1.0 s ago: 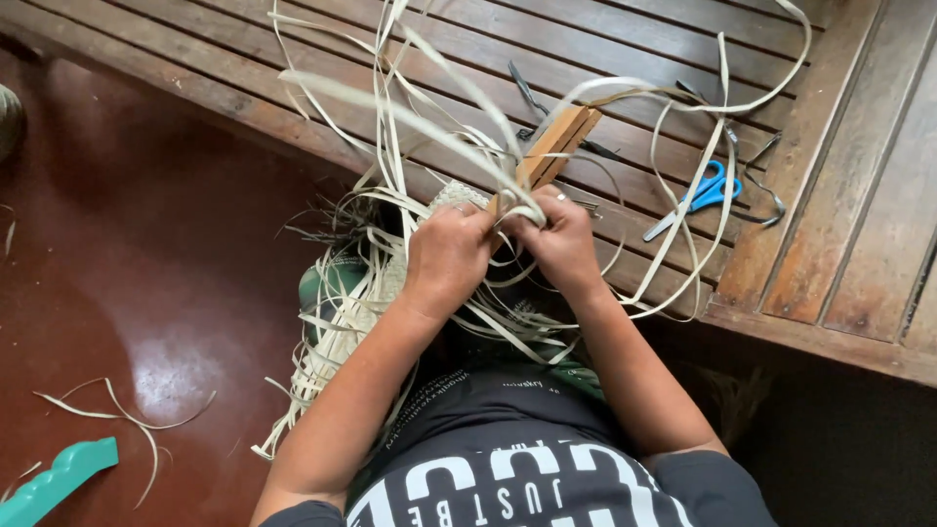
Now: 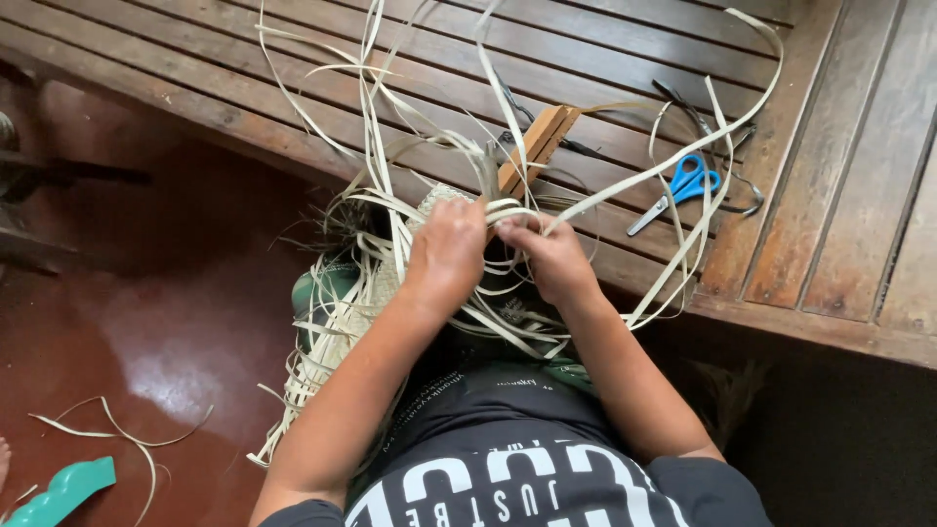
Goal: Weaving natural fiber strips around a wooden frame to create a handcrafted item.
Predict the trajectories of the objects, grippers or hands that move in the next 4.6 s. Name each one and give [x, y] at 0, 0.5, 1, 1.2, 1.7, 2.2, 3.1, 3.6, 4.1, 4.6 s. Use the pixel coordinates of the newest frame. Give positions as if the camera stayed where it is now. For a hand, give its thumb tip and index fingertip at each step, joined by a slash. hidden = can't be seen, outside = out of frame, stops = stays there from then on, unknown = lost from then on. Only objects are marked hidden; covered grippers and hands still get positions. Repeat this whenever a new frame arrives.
wooden frame with woven fiber panel: [498, 198] [498, 197] [491, 193] [495, 201] [504, 206] [495, 212] [484, 210] [469, 249] [469, 249] [479, 235]
bunch of pale fiber strips: [505, 212] [508, 196] [525, 222] [560, 215] [553, 246] [540, 264] [552, 264] [534, 194] [449, 178] [492, 213]
left hand: [473, 230]/[474, 228] [492, 222]/[481, 228] [491, 233]/[483, 230] [497, 234]/[490, 232] [476, 230]/[485, 237] [474, 226]/[481, 235] [496, 234]/[491, 229] [503, 188]/[488, 188] outside/[360, 15] [455, 279]/[484, 263]
right hand: [495, 230]/[496, 226] [487, 210]/[496, 210] [520, 255]/[529, 226] [579, 236]/[619, 162] [517, 296]/[514, 300] [606, 455]/[565, 419] [642, 256]/[649, 262] [536, 293]/[539, 286] [666, 381]/[671, 394] [540, 292]/[542, 286]

